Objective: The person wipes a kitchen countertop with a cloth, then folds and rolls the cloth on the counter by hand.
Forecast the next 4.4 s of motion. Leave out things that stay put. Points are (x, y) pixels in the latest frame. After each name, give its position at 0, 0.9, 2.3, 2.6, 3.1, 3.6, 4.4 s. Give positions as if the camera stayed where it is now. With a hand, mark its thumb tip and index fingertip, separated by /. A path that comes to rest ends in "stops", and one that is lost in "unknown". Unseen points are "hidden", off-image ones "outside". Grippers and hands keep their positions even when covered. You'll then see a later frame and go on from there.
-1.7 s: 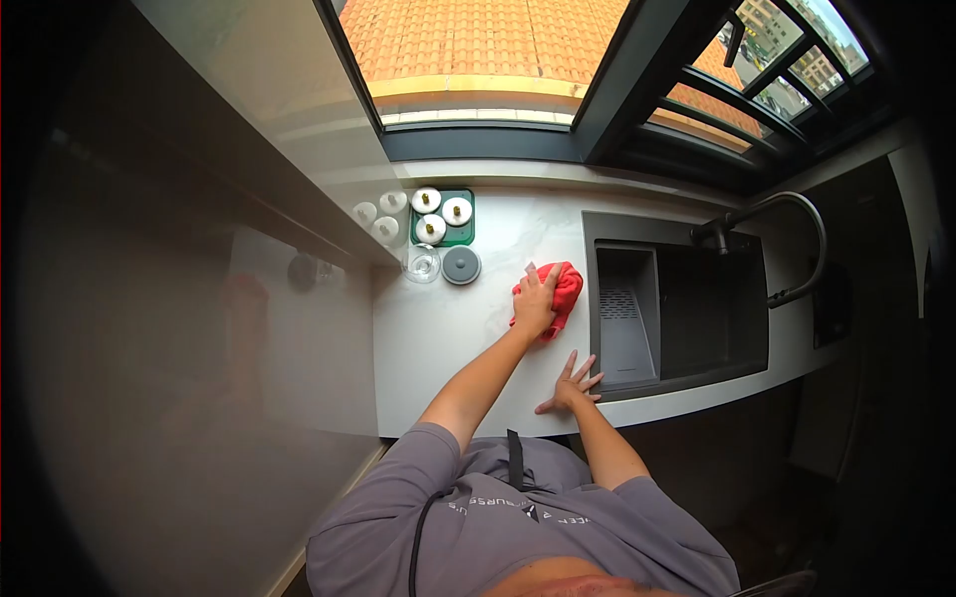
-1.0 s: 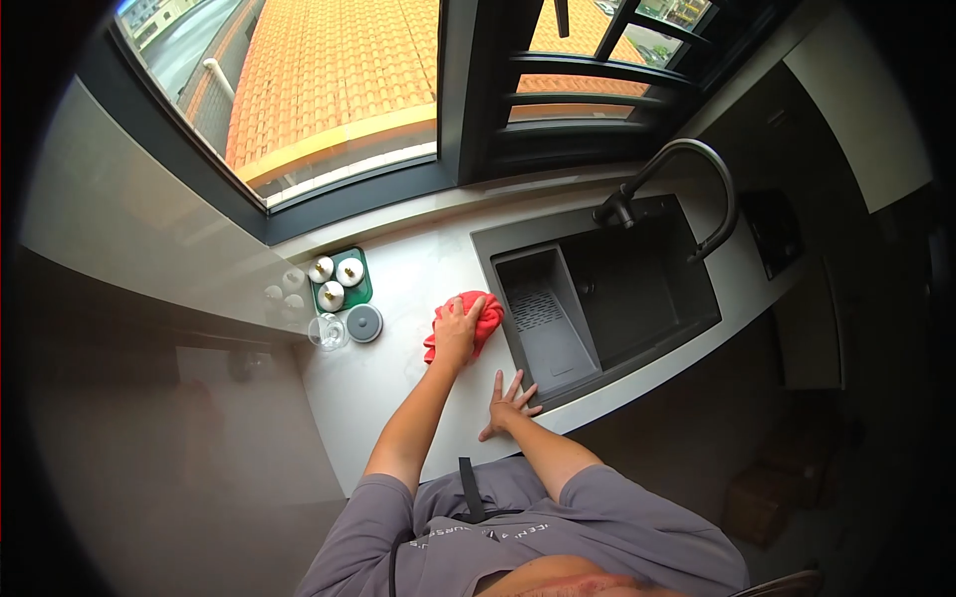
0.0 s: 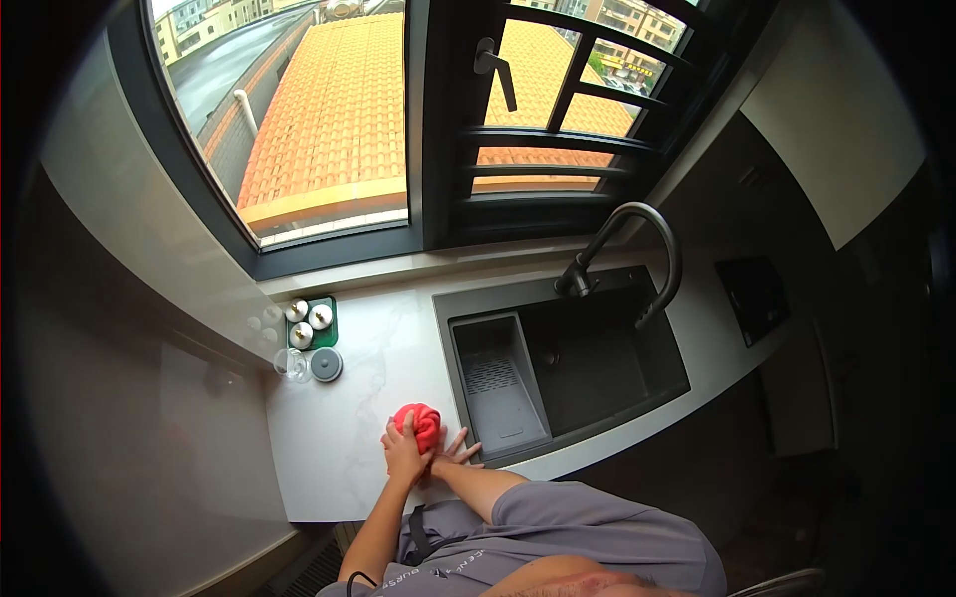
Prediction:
red cloth: (418, 430) (426, 421) (322, 433) (364, 424) (345, 440) (370, 413) (310, 441)
left hand: (430, 450)/(409, 410) (437, 432)/(415, 392) (328, 442)/(296, 412) (372, 434)/(344, 403) (352, 448)/(319, 420) (377, 421)/(349, 389) (325, 448)/(287, 426)

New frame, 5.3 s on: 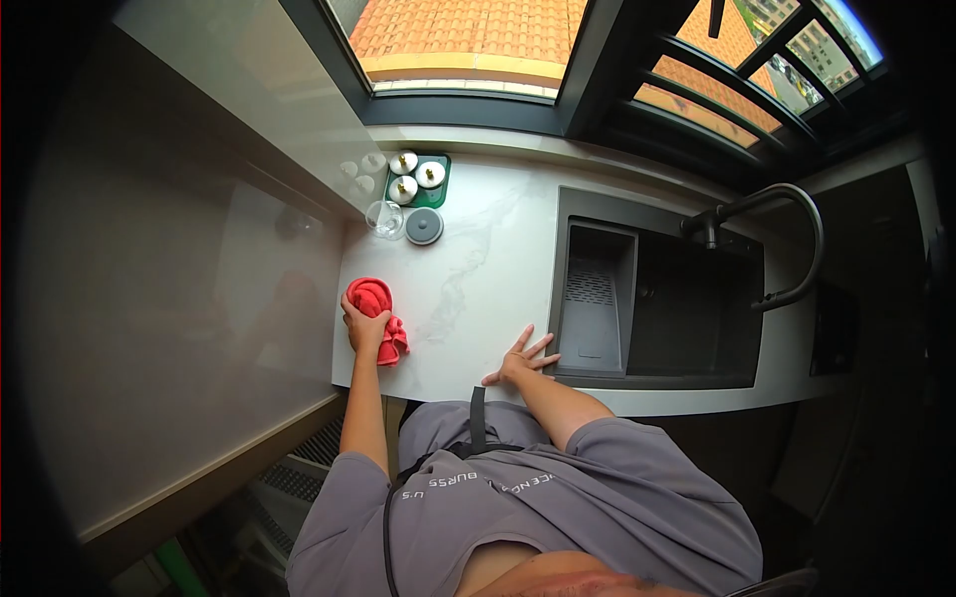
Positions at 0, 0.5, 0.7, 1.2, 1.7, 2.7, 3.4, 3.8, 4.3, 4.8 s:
red cloth: (375, 315) (513, 329) (577, 372) (508, 352) (472, 351) (493, 345) (472, 332) (469, 333) (510, 305) (543, 288)
left hand: (388, 312)/(347, 291) (518, 343)/(504, 292) (583, 384)/(586, 334) (511, 338)/(518, 324) (481, 363)/(449, 315) (418, 384)/(363, 336) (419, 384)/(363, 337) (416, 392)/(364, 338) stops

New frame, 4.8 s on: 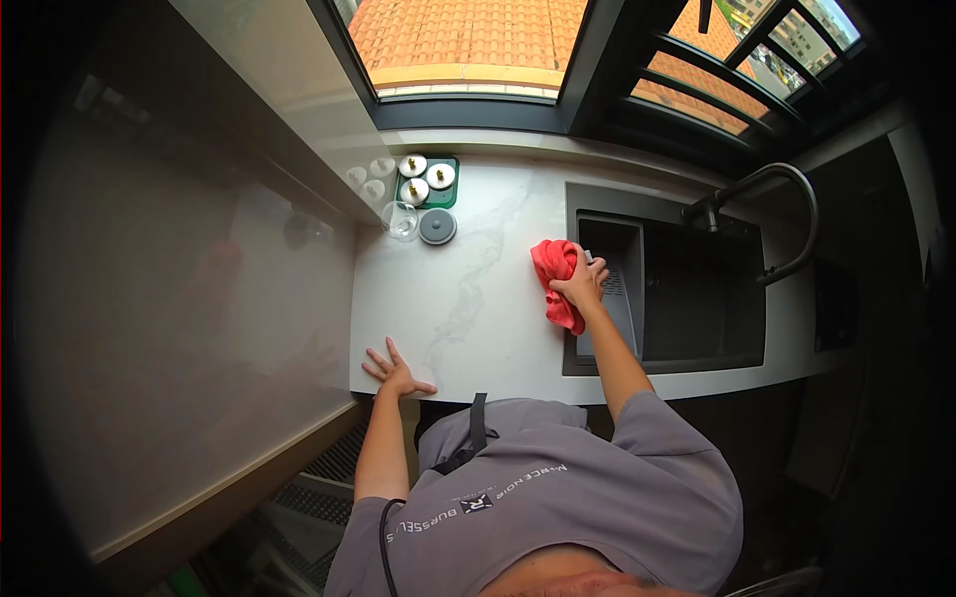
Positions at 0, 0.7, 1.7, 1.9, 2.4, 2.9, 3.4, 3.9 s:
red cloth: (559, 279) (560, 235) (414, 301) (392, 278) (372, 260) (440, 344) (551, 261) (487, 360)
right hand: (555, 287)/(579, 243) (550, 250)/(570, 211) (423, 324)/(407, 278) (398, 301)/(385, 258) (369, 276)/(370, 235) (431, 350)/(436, 316) (552, 257)/(580, 233) (488, 363)/(469, 348)

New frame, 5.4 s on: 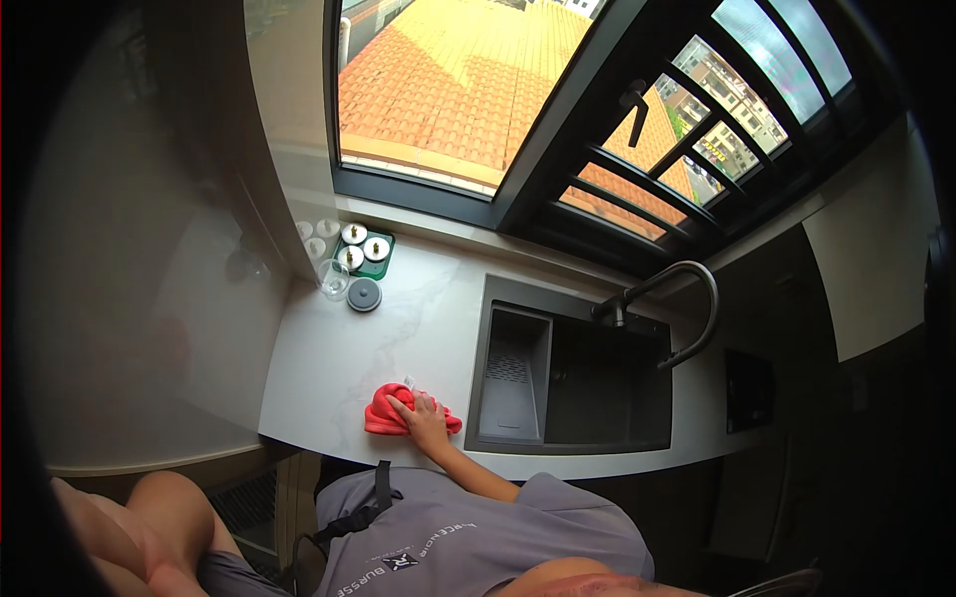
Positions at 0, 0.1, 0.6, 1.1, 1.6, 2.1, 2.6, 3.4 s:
red cloth: (400, 412) (410, 408) (428, 330) (413, 413) (437, 314) (412, 406) (419, 351) (442, 320)
right hand: (408, 424)/(393, 394) (413, 426)/(409, 387) (433, 343)/(438, 302) (424, 430)/(416, 388) (442, 323)/(444, 286) (424, 419)/(412, 381) (426, 366)/(426, 325) (448, 337)/(450, 299)

